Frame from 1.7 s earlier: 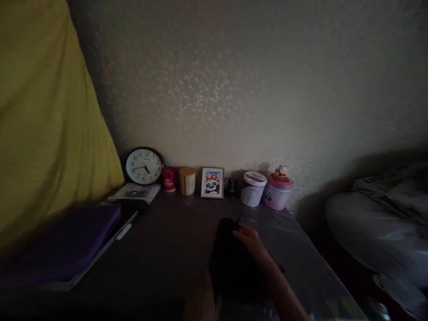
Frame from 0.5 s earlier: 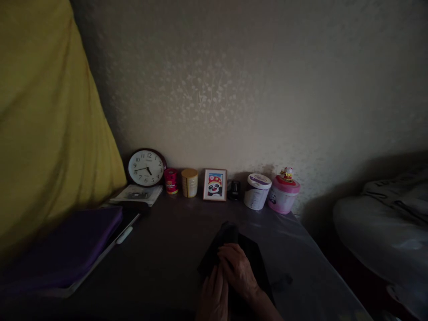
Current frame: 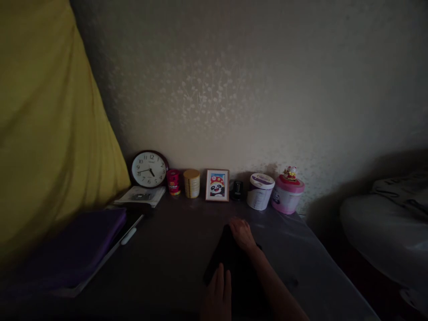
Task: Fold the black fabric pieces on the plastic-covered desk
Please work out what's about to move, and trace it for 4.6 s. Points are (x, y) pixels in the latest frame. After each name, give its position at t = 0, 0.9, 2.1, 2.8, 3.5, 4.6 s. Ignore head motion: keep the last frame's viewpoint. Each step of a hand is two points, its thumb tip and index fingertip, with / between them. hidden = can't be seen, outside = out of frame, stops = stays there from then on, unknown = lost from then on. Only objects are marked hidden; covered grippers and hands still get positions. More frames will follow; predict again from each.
left hand: (216, 297)/(228, 273) (219, 310)/(221, 272) (211, 307)/(222, 275) (218, 315)/(223, 271) (213, 311)/(225, 272) (216, 311)/(223, 272)
right hand: (231, 224)/(227, 222) (266, 250)/(263, 247) (225, 241)/(228, 233) (218, 249)/(214, 250) (225, 248)/(220, 245) (262, 246)/(259, 244)

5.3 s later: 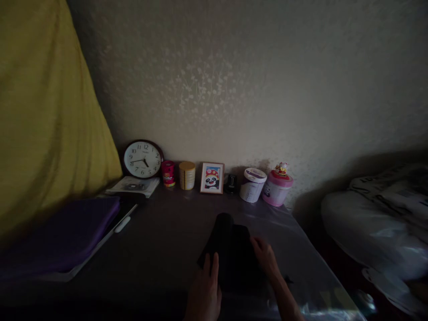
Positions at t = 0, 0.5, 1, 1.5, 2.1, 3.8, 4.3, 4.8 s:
black folding umbrella: (227, 253) (226, 251) (223, 251) (224, 251) (223, 250) (236, 253) (224, 252) (219, 253)
left hand: (210, 287)/(217, 255) (208, 290)/(217, 257) (207, 290)/(215, 260) (212, 290)/(216, 251) (208, 288)/(211, 257) (216, 278)/(213, 262) (211, 272)/(210, 270) (203, 277)/(197, 259)
right hand: (251, 238)/(248, 240) (236, 227)/(234, 230) (218, 227)/(220, 223) (215, 232)/(210, 233) (218, 233)/(212, 230) unknown

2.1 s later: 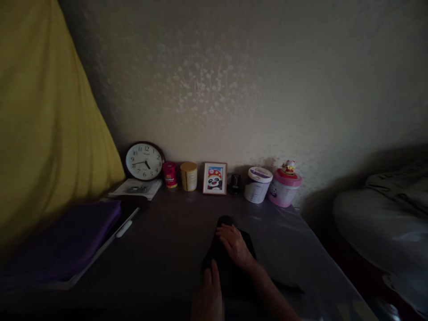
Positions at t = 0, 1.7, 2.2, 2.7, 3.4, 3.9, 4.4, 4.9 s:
black folding umbrella: (227, 257) (239, 267) (227, 261) (223, 260) (227, 257) (226, 254) stops
left hand: (212, 298)/(214, 264) (216, 299)/(214, 276) (212, 284)/(213, 281) (206, 286)/(200, 265) (213, 286)/(205, 261) (212, 289)/(204, 260) (210, 289)/(204, 265) (216, 286)/(220, 255)

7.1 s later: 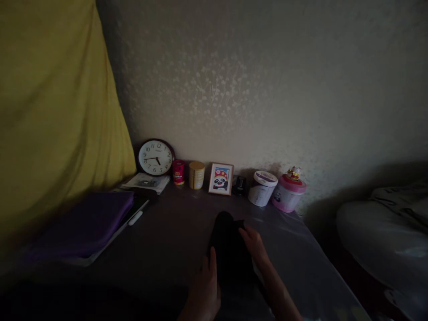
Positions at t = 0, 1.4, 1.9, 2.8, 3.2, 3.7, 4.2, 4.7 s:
black folding umbrella: (227, 248) (224, 248) (222, 250) (222, 247) (221, 246) (219, 248) stops
left hand: (212, 285)/(212, 248) (206, 283)/(210, 250) (206, 286)/(207, 253) (211, 278)/(203, 255) (210, 278)/(203, 255) (209, 279)/(203, 257) (213, 277)/(203, 257) (208, 277)/(199, 246)
right hand: (240, 229)/(239, 234) (217, 246)/(210, 243) (221, 221)/(217, 219) (247, 239)/(243, 240) (235, 233)/(234, 235) (216, 228)/(218, 222) (212, 231)/(211, 227) (210, 235)/(206, 231)

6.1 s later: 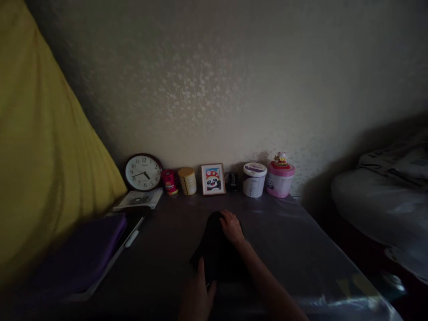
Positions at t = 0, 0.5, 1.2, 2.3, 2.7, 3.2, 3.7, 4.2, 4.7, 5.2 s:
left hand: (209, 280)/(201, 259) (211, 278)/(201, 259) (211, 279)/(201, 259) (222, 235)/(227, 236) (216, 225)/(217, 218) (207, 263)/(209, 249) (211, 283)/(207, 255) (210, 284)/(206, 254) (209, 287)/(205, 255) (209, 285)/(211, 253)
right hand: (223, 220)/(220, 215) (242, 230)/(239, 235) (212, 233)/(214, 224) (198, 264)/(195, 262) (198, 265)/(196, 269) (204, 279)/(197, 278) (240, 239)/(238, 233) (227, 232)/(227, 226) (215, 232)/(216, 224) (213, 238)/(206, 234)

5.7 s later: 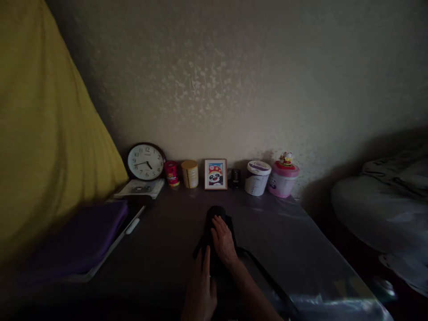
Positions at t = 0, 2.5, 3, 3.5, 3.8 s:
black folding umbrella: (214, 241) (228, 236) (228, 239) (230, 244) (229, 244)
right hand: (214, 229)/(212, 220) (234, 230)/(234, 221) (227, 224)/(231, 221) stops

